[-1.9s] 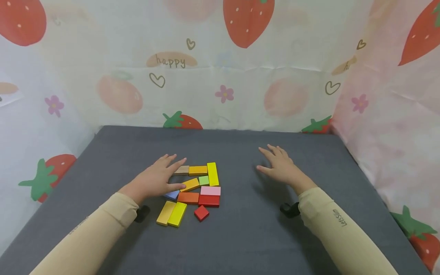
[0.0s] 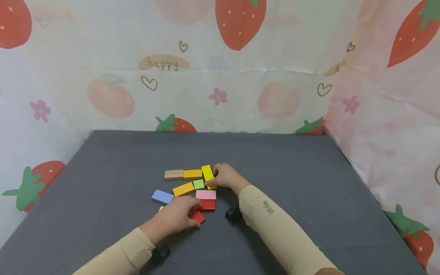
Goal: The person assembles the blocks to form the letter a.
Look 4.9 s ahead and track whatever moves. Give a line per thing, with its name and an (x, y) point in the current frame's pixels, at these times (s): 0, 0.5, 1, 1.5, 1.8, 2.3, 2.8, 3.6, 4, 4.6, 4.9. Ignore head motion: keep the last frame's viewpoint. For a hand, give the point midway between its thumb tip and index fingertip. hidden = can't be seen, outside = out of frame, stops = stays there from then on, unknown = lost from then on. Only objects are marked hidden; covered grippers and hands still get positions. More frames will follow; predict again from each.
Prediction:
long yellow block: (208, 176) (208, 175) (209, 175) (212, 176) (220, 173) (236, 168) (255, 171) (265, 181) (265, 185) (267, 188) (267, 189)
small red cube: (198, 218) (199, 218) (199, 219) (200, 222) (209, 218) (233, 207) (254, 203) (266, 205) (267, 205) (269, 207) (270, 208)
left hand: (201, 213) (202, 214) (202, 216) (202, 215) (210, 211) (231, 200) (250, 197) (259, 199) (258, 201) stops
right hand: (208, 177) (208, 177) (208, 178) (213, 178) (220, 175) (236, 171) (253, 173) (262, 182) (263, 186) (264, 191) (264, 193)

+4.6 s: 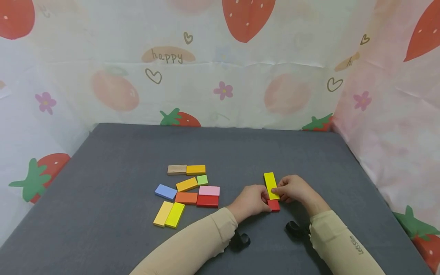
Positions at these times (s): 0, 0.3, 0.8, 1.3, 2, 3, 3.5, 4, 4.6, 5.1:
pink rectangular block: (210, 191) (210, 191) (210, 191) (210, 191) (210, 191) (214, 193) (217, 189) (227, 177) (248, 176) (254, 176)
left hand: (264, 201) (263, 201) (262, 202) (251, 193) (214, 181) (211, 189) (215, 185) (226, 174) (246, 171) (249, 171)

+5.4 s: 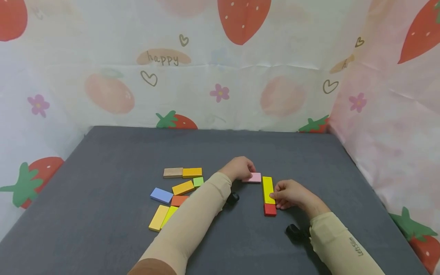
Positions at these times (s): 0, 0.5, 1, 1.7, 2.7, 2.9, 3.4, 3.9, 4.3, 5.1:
red rectangular block: (206, 208) (206, 208) (206, 208) (206, 208) (206, 208) (206, 208) (205, 209) (207, 209) (210, 207) (223, 176)
left hand: (248, 172) (250, 174) (248, 172) (231, 167) (211, 193) (208, 197) (206, 203) (208, 204) (210, 202) (222, 174)

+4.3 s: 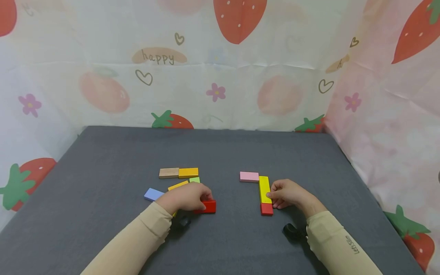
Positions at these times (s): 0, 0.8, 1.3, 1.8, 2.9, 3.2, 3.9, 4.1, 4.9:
red rectangular block: (206, 207) (219, 176) (226, 167) (229, 176) stops
left hand: (206, 202) (219, 174) (224, 164) (227, 170) (230, 171) (229, 171) (223, 167) (218, 168) (197, 174)

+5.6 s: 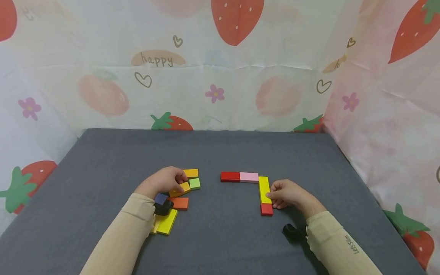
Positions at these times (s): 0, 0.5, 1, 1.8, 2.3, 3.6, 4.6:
yellow-orange rectangular block: (180, 189) (181, 190) (182, 188) (197, 182) (214, 189) (262, 218) (271, 227)
left hand: (186, 184) (185, 186) (185, 184) (199, 178) (216, 183) (255, 207) (260, 217)

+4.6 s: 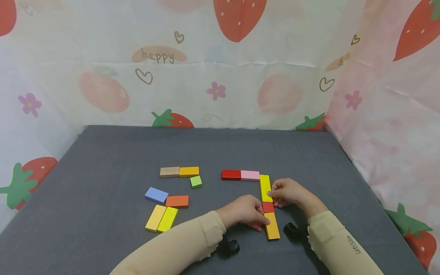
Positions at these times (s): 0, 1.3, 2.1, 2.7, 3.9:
left hand: (261, 216) (260, 217) (261, 228) (258, 225) (201, 190)

